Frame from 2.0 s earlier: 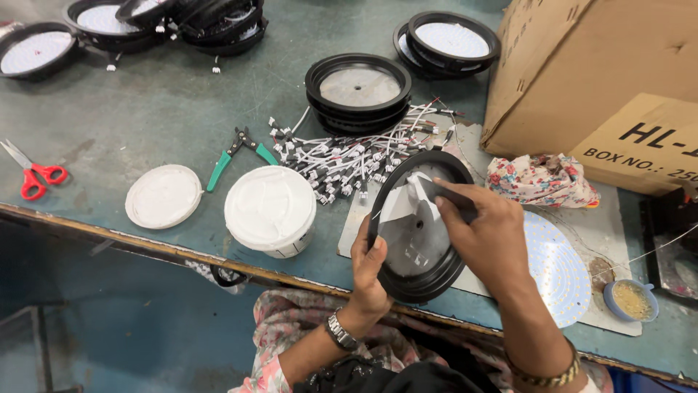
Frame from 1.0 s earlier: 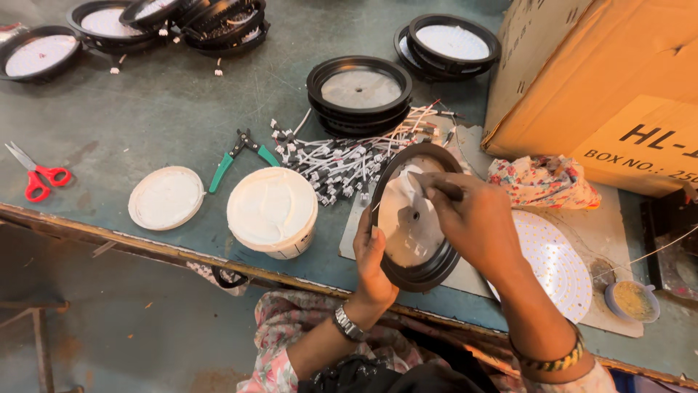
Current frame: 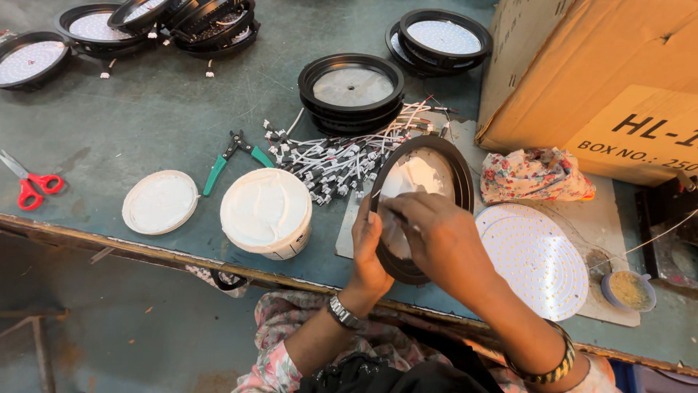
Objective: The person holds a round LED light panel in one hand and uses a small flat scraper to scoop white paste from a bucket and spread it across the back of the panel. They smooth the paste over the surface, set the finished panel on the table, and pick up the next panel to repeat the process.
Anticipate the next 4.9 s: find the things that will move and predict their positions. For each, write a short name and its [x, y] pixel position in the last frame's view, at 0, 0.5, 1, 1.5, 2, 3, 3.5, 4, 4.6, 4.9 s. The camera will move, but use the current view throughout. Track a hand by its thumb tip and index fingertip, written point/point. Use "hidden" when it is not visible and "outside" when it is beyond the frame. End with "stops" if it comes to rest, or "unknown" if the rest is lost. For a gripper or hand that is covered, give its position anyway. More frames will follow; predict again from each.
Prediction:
round black lamp housing: [421, 210] [419, 207] [425, 205] [438, 217] [431, 237] [424, 216] [405, 198] [408, 194] stops
small flat metal scraper: [393, 212] [401, 253] [392, 216] [414, 263] [461, 236] [457, 251] [415, 252] [431, 221] [420, 192] [400, 251]
left hand: [372, 215]/[388, 190] [359, 208]/[386, 187] [366, 209]/[387, 184] [375, 197]/[404, 186] [376, 205]/[405, 196] [376, 252]/[387, 199] [381, 264]/[358, 198] [381, 253]/[362, 189] [388, 252]/[372, 192] [383, 247]/[372, 190]
right hand: [406, 228]/[391, 202] [419, 261]/[397, 237] [401, 227]/[389, 200] [446, 303]/[415, 274] [483, 271]/[458, 248] [461, 265]/[449, 236] [432, 261]/[427, 236] [433, 237]/[426, 211] [428, 213]/[420, 188] [420, 267]/[411, 244]

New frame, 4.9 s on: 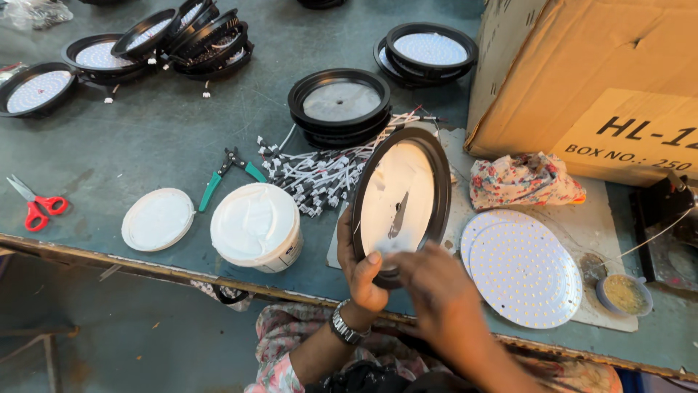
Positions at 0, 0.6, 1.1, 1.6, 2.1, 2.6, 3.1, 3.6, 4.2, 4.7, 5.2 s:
round black lamp housing: [400, 207] [398, 208] [397, 206] [397, 204] [402, 213] [403, 217] [402, 210] [408, 213] [417, 237] [425, 252] [412, 234]
small flat metal scraper: [390, 260] [402, 284] [398, 254] [373, 230] [445, 244] [415, 180] [428, 202] [419, 183] [419, 250] [448, 206] [457, 238]
left hand: [373, 256]/[363, 200] [376, 262]/[357, 205] [372, 260]/[355, 202] [346, 248]/[354, 200] [347, 240]/[362, 203] [375, 267]/[369, 210] [368, 264]/[364, 207] [381, 266]/[376, 206] [354, 238]/[385, 209] [357, 238]/[391, 209] [353, 252]/[372, 207]
right hand: [412, 276]/[400, 253] [403, 285]/[396, 264] [407, 264]/[400, 240] [394, 248]/[373, 221] [466, 261]/[439, 240] [417, 189]/[413, 172] [426, 213]/[418, 198] [409, 189]/[410, 176] [443, 269]/[413, 252] [485, 216]/[442, 203] [474, 257]/[457, 229]

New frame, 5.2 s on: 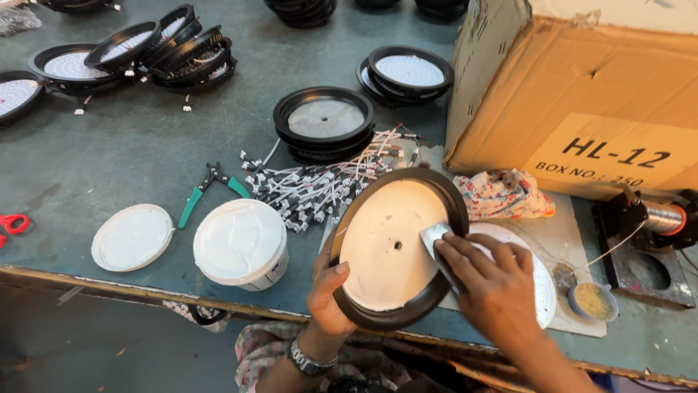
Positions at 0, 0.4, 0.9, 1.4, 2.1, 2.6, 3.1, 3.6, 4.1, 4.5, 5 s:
round black lamp housing: [398, 248] [399, 238] [397, 233] [392, 233] [384, 227] [382, 220] [393, 229] [387, 249] [391, 245] [401, 246] [399, 242]
small flat metal scraper: [441, 251] [427, 239] [384, 294] [426, 239] [409, 211] [414, 210] [381, 293] [461, 256] [434, 238] [390, 265] [371, 272]
left hand: [341, 267]/[358, 222] [353, 270]/[357, 219] [351, 265]/[358, 218] [350, 271]/[351, 220] [354, 278]/[346, 221] [347, 267]/[341, 215] [337, 252]/[347, 212] [327, 226]/[352, 219] [343, 221]/[354, 205] [363, 234]/[367, 208] [360, 227]/[366, 202]
right hand: [458, 269]/[440, 242] [430, 255]/[424, 238] [401, 298]/[381, 269] [437, 253]/[420, 224] [416, 222]/[401, 197] [419, 228]/[406, 205] [394, 317]/[369, 283] [495, 283]/[467, 264] [434, 242]/[424, 224] [401, 282]/[386, 255] [389, 286]/[367, 258]

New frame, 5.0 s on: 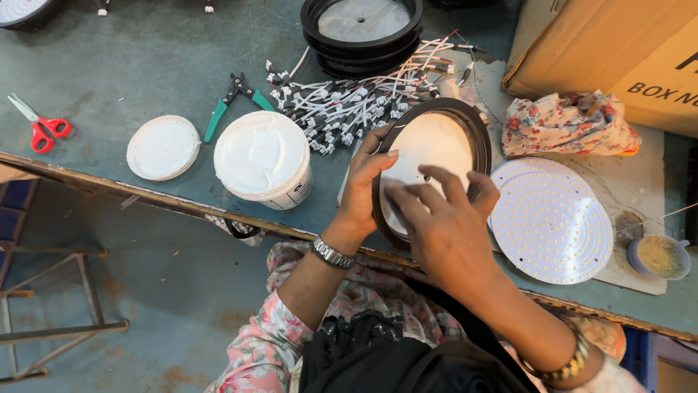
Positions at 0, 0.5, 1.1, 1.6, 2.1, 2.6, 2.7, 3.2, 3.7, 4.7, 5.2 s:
round black lamp housing: [431, 174] [421, 172] [423, 157] [423, 157] [423, 157] [423, 157] [423, 157] [423, 157] [423, 157] outside hidden
small flat metal scraper: [397, 203] [470, 216] outside outside outside outside outside outside [633, 258] [635, 281] [636, 331]
round white LED board: [551, 227] [551, 227] [551, 227] [548, 222] [462, 132] [430, 153] [429, 153] [424, 163] [424, 163] outside hidden
left hand: [391, 155]/[400, 128] [373, 143]/[389, 128] [513, 237]/[536, 184] [536, 303]/[618, 244] [488, 205]/[532, 91] [455, 217]/[485, 127] [458, 218]/[485, 126] [464, 261]/[459, 183] [447, 254]/[448, 179] [489, 18]/outside unknown
right hand: [414, 220]/[394, 189] [500, 231]/[463, 211] [688, 280]/outside outside outside outside outside outside/[697, 274] [635, 270]/[633, 251] [631, 287]/[633, 266] [643, 334]/[643, 311]

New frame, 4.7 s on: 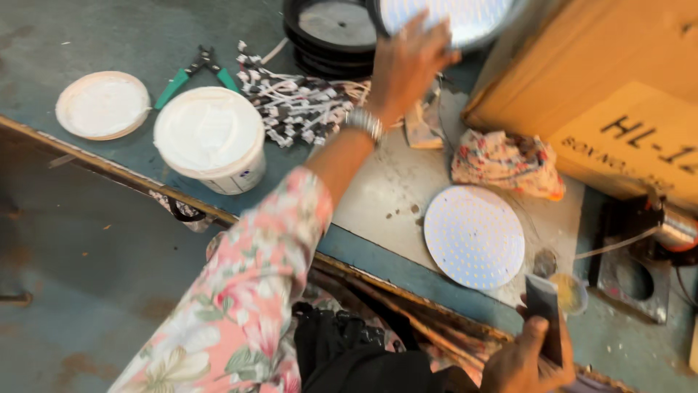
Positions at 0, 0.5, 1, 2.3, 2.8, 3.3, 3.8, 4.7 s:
round black lamp housing: [447, 11] hidden hidden hidden hidden hidden hidden outside
small flat metal scraper: [543, 313] [538, 358] [514, 330] [538, 319] [529, 325] [590, 359] [513, 304] [377, 199]
round white LED board: [447, 9] hidden hidden hidden hidden hidden hidden outside
round black lamp housing: [333, 21] [333, 21] [333, 21] [344, 27] [370, 85] [401, 154] [352, 193] [362, 194]
right hand: [539, 318]/[544, 300] [542, 361]/[546, 342] [516, 349]/[523, 328] [549, 338]/[552, 301] [538, 336]/[540, 305] [591, 371]/[594, 341] [522, 312]/[528, 286] [401, 219]/[371, 191]

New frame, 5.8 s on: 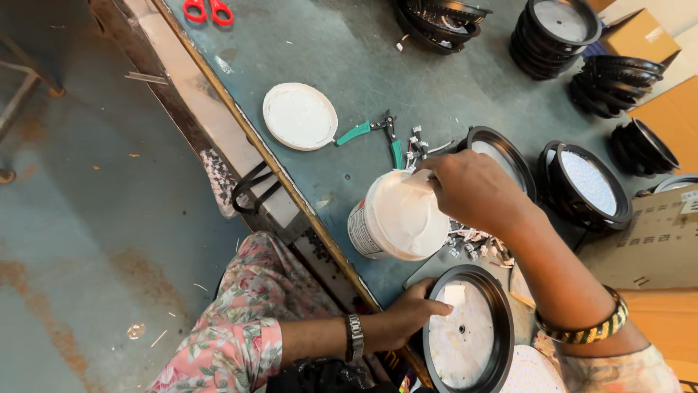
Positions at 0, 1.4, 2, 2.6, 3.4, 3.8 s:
small flat metal scraper: [420, 178] [424, 212] [508, 286] [470, 316] [474, 312] [477, 267]
round black lamp housing: [467, 330] [462, 326] [445, 312] [453, 305] [457, 283] [466, 295]
left hand: [449, 308]/[451, 287] [442, 300]/[444, 277] [415, 262]/[444, 275] [423, 261]/[440, 254] [428, 260]/[438, 240] [445, 276]/[453, 256]
right hand: [439, 186]/[423, 171] [431, 210]/[419, 205] [530, 303]/[526, 287] [480, 345]/[464, 303] [477, 326]/[479, 309] [485, 282]/[490, 265]

